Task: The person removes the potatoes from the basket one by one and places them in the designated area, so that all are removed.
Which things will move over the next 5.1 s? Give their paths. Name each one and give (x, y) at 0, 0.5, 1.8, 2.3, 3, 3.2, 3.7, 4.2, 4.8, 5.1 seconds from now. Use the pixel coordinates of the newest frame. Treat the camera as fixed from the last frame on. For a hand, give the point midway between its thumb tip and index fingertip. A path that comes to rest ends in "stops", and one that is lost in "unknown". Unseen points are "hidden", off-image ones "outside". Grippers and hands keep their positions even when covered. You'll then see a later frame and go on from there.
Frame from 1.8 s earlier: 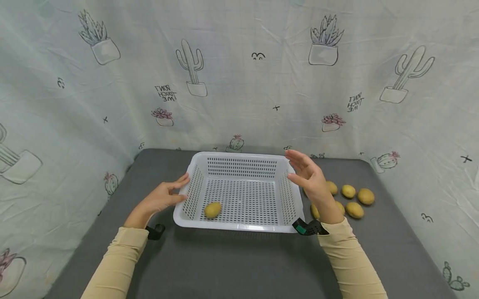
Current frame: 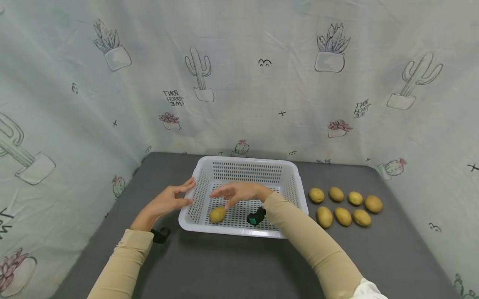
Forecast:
yellow potato: (218, 214) (218, 214) (220, 215) (223, 202) (230, 186) (237, 185) (267, 181) (321, 182) (370, 206) (383, 219)
right hand: (214, 203) (208, 214) (216, 218) (219, 204) (224, 189) (230, 187) (263, 182) (320, 183) (370, 205) (383, 217)

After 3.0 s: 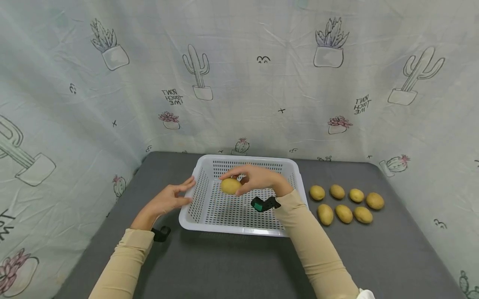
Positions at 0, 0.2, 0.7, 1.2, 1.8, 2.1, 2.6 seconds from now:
yellow potato: (231, 186) (237, 184) (268, 180) (322, 180) (371, 204) (384, 217) (382, 218)
right hand: (224, 189) (230, 187) (263, 182) (320, 181) (371, 203) (384, 214) (383, 215)

